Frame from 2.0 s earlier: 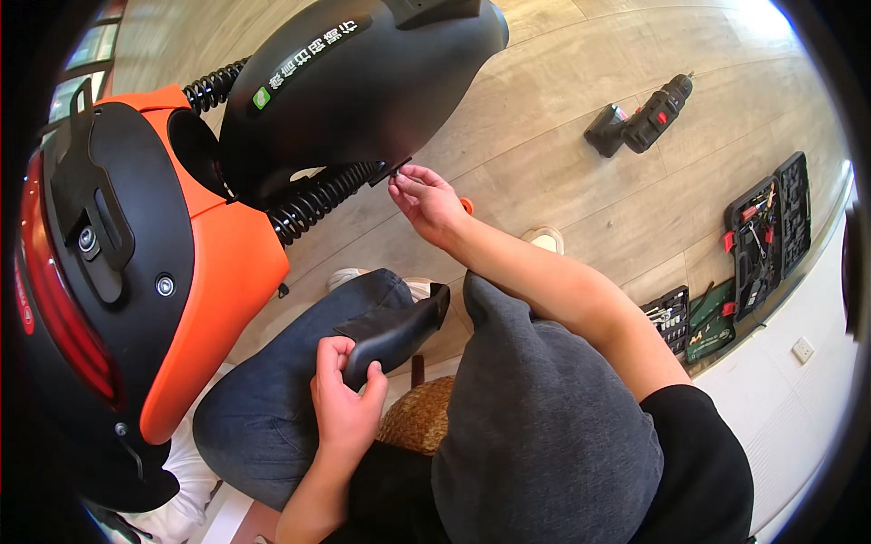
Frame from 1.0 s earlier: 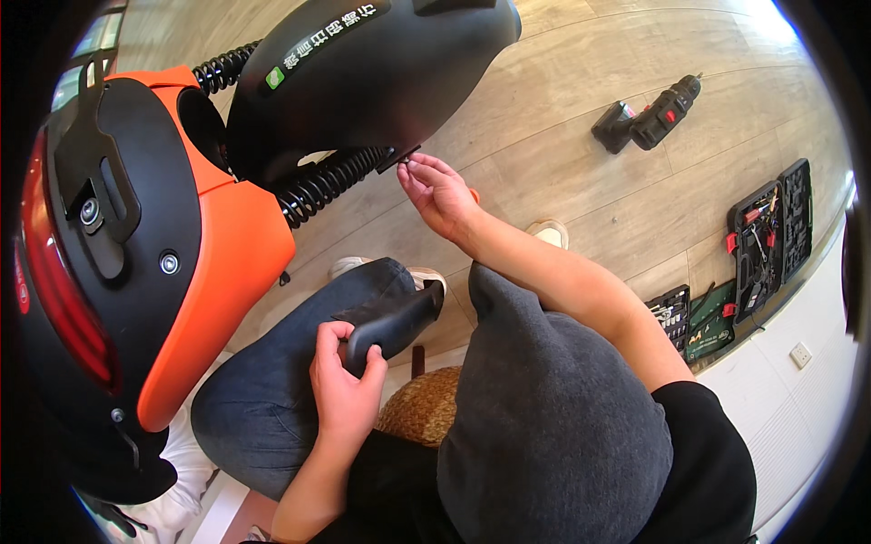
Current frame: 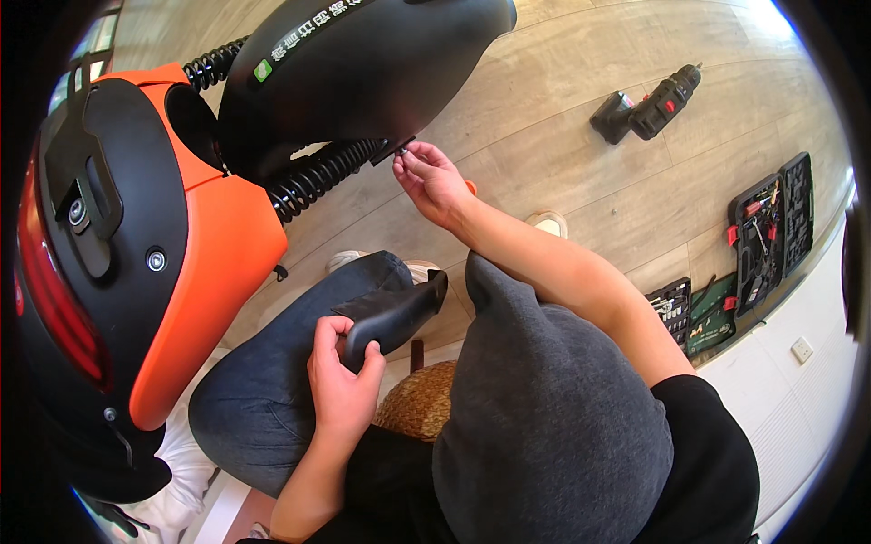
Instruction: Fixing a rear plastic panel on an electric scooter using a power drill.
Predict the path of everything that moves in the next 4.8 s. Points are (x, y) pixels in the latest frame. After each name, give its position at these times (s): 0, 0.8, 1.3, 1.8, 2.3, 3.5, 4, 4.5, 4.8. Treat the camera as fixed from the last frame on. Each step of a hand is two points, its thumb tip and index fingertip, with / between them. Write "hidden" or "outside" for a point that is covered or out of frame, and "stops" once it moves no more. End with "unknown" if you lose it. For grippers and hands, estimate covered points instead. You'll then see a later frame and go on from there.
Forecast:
long curved black plastic panel: (396, 317) (396, 315) (397, 316) (389, 316) (385, 313) (432, 225) (451, 220) stops
left hand: (372, 347)/(354, 330) (372, 344)/(353, 330) (373, 345)/(354, 331) (375, 347)/(356, 333) (363, 338)/(344, 317) (395, 227)/(393, 207) (381, 164)/(385, 159) (392, 155)/(393, 153) (403, 152)/(405, 150)

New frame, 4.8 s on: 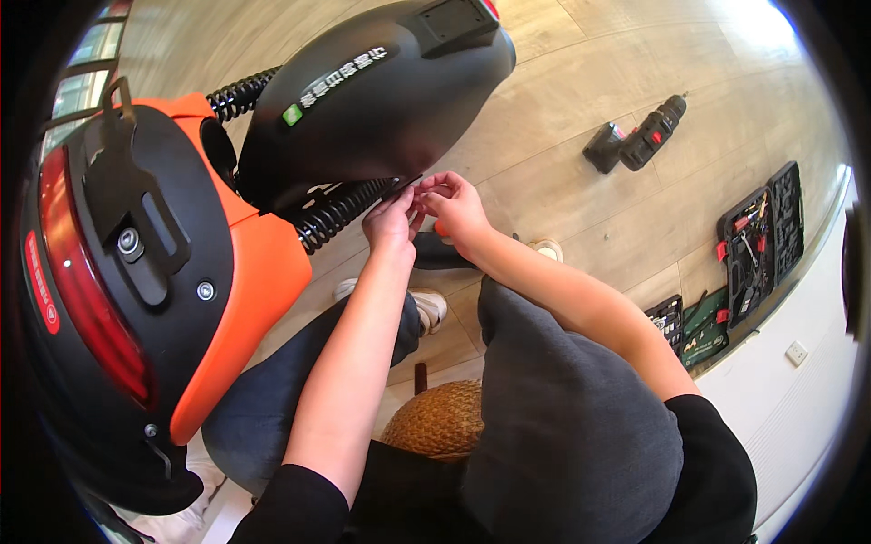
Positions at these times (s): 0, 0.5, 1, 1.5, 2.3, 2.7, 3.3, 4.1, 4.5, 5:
black cordless power drill: (640, 137) (640, 137) (641, 138) (623, 173) (482, 252) (479, 249) (477, 249) stops
right hand: (424, 197)/(424, 186) (499, 204)/(503, 194) (599, 137)/(624, 125) (599, 183)/(604, 169) (488, 259)/(476, 230) (484, 258)/(473, 229) unknown

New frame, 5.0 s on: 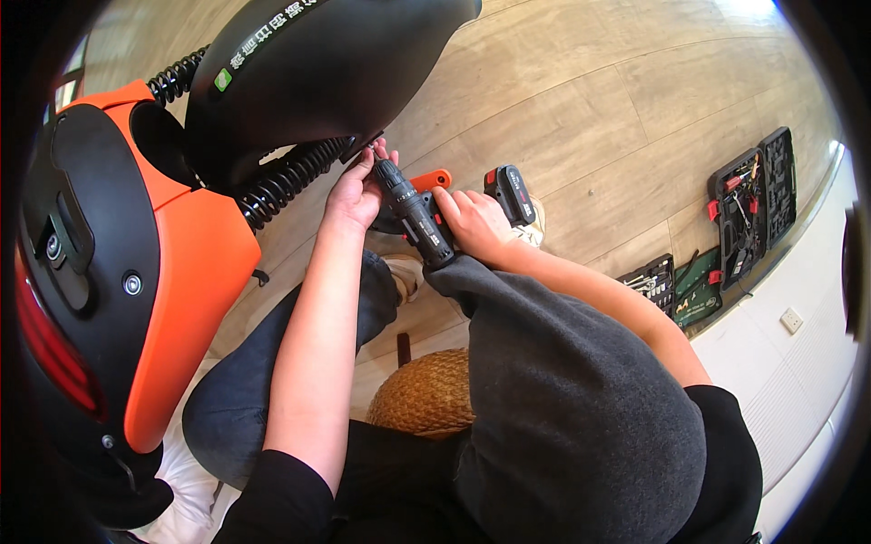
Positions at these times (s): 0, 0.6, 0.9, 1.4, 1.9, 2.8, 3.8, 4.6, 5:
left hand: (366, 146)/(373, 140) (376, 188)/(383, 192) (284, 435)/(261, 387) (217, 476)/(189, 436) stops

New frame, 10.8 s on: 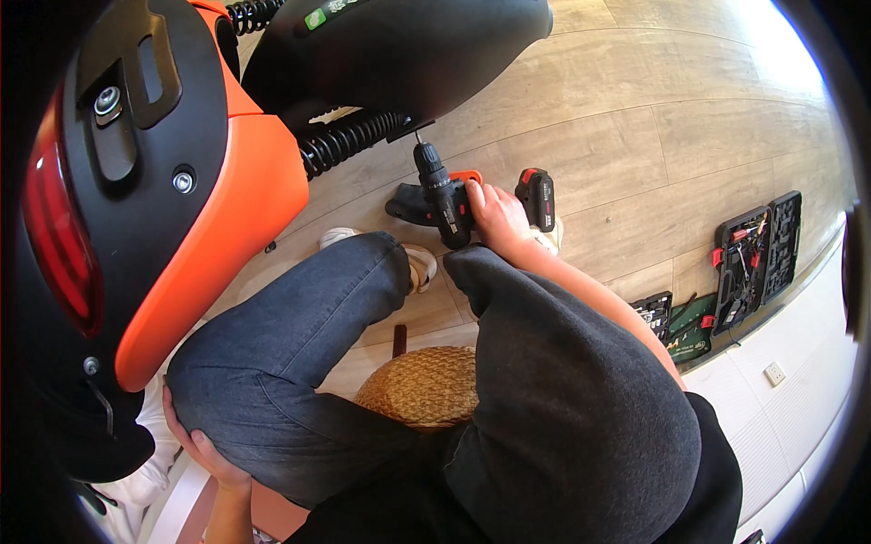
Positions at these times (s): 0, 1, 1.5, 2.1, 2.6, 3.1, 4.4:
black cordless power drill: (468, 196) (563, 195) (656, 125) (652, 138) (662, 148) (657, 142) (653, 143)
right hand: (476, 205)/(473, 190) (563, 212)/(568, 183) (629, 122)/(634, 123) (619, 139)/(632, 135) (625, 164)/(650, 151) (625, 147)/(642, 136) (512, 213)/(507, 203)

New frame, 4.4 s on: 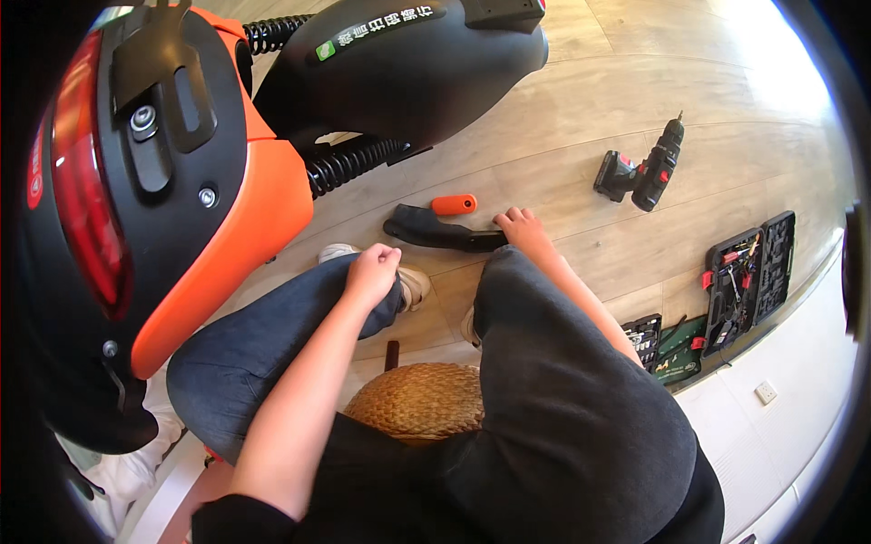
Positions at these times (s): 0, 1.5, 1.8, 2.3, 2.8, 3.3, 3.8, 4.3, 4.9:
long curved black plastic panel: (444, 234) (383, 197) (375, 179) (381, 180) (380, 174) (382, 169) (382, 168) (386, 166) (401, 159)
left hand: (401, 255)/(397, 259) (303, 208)/(311, 208) (301, 200)/(297, 191) (289, 185)/(300, 181) (286, 187)/(300, 179) (297, 187)/(303, 178) (299, 188)/(300, 179) (297, 177)/(304, 168) (305, 175)/(315, 164)
right hand: (507, 236)/(503, 226) (453, 204)/(444, 196) (446, 187)/(432, 179) (439, 183)/(428, 175) (423, 175)/(452, 144) (422, 163)/(447, 130) (428, 160)/(447, 126) (433, 157)/(451, 123) (552, 238)/(560, 222)

